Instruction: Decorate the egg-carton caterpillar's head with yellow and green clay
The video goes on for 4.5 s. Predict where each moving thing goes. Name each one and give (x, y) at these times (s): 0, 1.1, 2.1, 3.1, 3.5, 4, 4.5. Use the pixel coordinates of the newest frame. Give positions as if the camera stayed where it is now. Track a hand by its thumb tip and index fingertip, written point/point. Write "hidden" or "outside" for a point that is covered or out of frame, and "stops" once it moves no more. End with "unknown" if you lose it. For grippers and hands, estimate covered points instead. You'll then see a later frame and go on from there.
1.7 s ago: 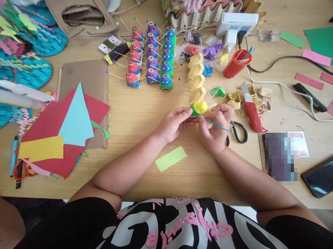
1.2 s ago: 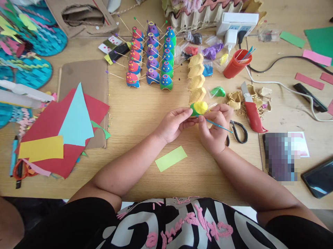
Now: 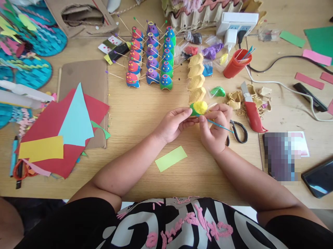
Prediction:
thin blue sculpting tool: (219, 125) (218, 120) (217, 117) (217, 117) (219, 114) (223, 115) (211, 123)
left hand: (195, 106)/(195, 112) (181, 96)/(191, 106) (182, 98)/(193, 104) (181, 98)/(190, 106) (183, 99)/(191, 107) (182, 98)/(192, 106) (186, 99)/(191, 106)
right hand: (200, 117)/(202, 119) (204, 114)/(204, 119) (202, 113)/(202, 117) (203, 112)/(202, 116) (208, 108)/(206, 114) (216, 104)/(208, 107) (198, 112)/(199, 120)

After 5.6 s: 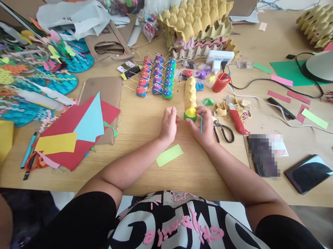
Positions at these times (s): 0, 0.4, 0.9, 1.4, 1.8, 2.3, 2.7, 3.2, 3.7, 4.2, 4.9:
egg-carton strip with yellow and green clay head: (190, 98) (187, 105) (186, 108) (183, 111) stops
thin blue sculpting tool: (201, 124) (191, 129) (192, 136) (181, 174) (203, 180) (237, 173) (214, 123) (214, 112) (214, 101) (211, 110) (205, 124)
light green paper strip: (170, 155) (170, 155) (170, 155) (168, 155) (197, 153) (235, 151) stops
clear bag of yellow clay: (207, 118) (207, 118) (207, 118) (207, 118) (207, 118) (207, 118) (207, 118) (207, 118) (207, 118) (207, 118) (200, 113)
left hand: (172, 104)/(175, 113) (171, 104)/(172, 106) (170, 102)/(170, 104) (167, 101)/(167, 102) (167, 101)/(167, 102) (168, 101)/(168, 103) (171, 100)/(170, 102) (171, 99)/(170, 101) (172, 99)/(171, 101) (173, 99)/(171, 101) (183, 108)/(184, 107)
right hand: (186, 119)/(195, 114) (184, 127)/(185, 120) (184, 126)/(182, 125) (172, 176)/(172, 166) (192, 177)/(195, 170) (228, 165)/(231, 164) (203, 121)/(210, 117) (209, 105)/(207, 100) (211, 99)/(209, 95) (204, 104)/(209, 101) (195, 116)/(202, 116)

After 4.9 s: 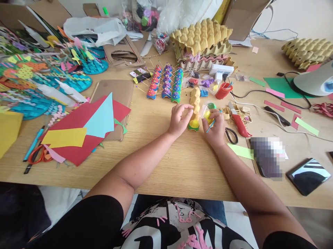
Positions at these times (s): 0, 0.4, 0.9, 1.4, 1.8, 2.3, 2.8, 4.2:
thin blue sculpting tool: (212, 124) (208, 126) (212, 121) (206, 122) (204, 123) (202, 124) (202, 125) (203, 127)
clear bag of yellow clay: (207, 115) (205, 115) (206, 112) (200, 115) stops
left hand: (192, 109)/(192, 109) (197, 114)/(196, 113) (190, 112)/(190, 105) (189, 113)/(190, 108) (192, 113)/(192, 114) (194, 113)/(194, 113) (197, 116)/(195, 118) (198, 113)/(197, 117)
right hand: (203, 117)/(209, 118) (202, 119)/(204, 121) (204, 114)/(210, 116) (196, 117)/(205, 117) (197, 117)/(203, 117) (197, 120)/(201, 119) (200, 119)/(200, 122) (200, 121)/(201, 124)

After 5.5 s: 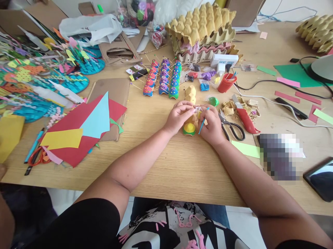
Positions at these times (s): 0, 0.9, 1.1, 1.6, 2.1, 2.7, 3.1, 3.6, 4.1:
left hand: (195, 109)/(195, 111) (197, 110)/(196, 112) (196, 112)/(196, 112) (197, 115)/(196, 115) (196, 116)/(194, 116) (194, 113)/(193, 114) (199, 115)/(197, 115) (196, 114)/(196, 116) (192, 107)/(189, 110)
right hand: (199, 119)/(199, 122) (199, 119)/(201, 122) (200, 118)/(201, 122) (200, 119)/(201, 122) (200, 119)/(199, 122) (199, 119)/(197, 119) (194, 118)/(199, 119) (199, 115)/(198, 119) (195, 118)/(200, 109)

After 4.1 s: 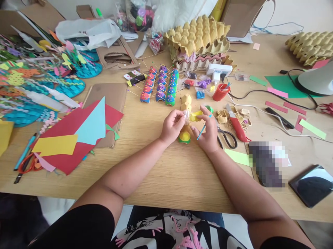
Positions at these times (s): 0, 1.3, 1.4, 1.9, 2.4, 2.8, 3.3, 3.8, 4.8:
thin blue sculpting tool: (202, 131) (206, 130) (207, 130) (207, 131) (203, 132) (209, 132) (210, 129) (207, 130) (206, 128)
clear bag of yellow clay: (194, 116) (197, 119) (198, 120) (197, 122) (196, 124) (199, 124) stops
left hand: (187, 116)/(184, 119) (194, 125)/(190, 115) (195, 126)/(191, 116) (195, 126)/(189, 124) (188, 118)/(186, 122) (191, 119)/(189, 121) (192, 124)/(194, 119) (195, 127)/(194, 121) (195, 126)/(193, 121)

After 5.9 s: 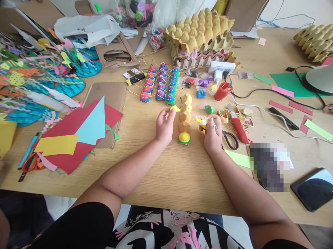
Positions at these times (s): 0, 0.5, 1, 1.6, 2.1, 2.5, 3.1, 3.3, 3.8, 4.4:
thin blue sculpting tool: (215, 125) (208, 130) (207, 130) (201, 130) (203, 131) (207, 131) (204, 132) stops
clear bag of yellow clay: (202, 122) (200, 126) (202, 123) (199, 123) (197, 123) (199, 120) (200, 122) (197, 123) (198, 124) (195, 126)
small piece of yellow clay: (175, 109) (186, 111) (186, 111) (191, 117) (187, 113) (187, 111) (187, 111) (188, 111) (189, 114) (189, 114)
left hand: (176, 110)/(175, 110) (192, 124)/(184, 110) (190, 126)/(185, 110) (194, 129)/(191, 115) (192, 127)/(185, 112) stops
right hand: (210, 117)/(205, 121) (202, 122)/(200, 123) (202, 122)/(204, 119) (192, 126)/(200, 124) (189, 128)/(201, 127) (196, 126)/(203, 126) (194, 125)/(203, 127) (193, 126)/(202, 128) (195, 125)/(198, 120) (195, 125)/(195, 124)

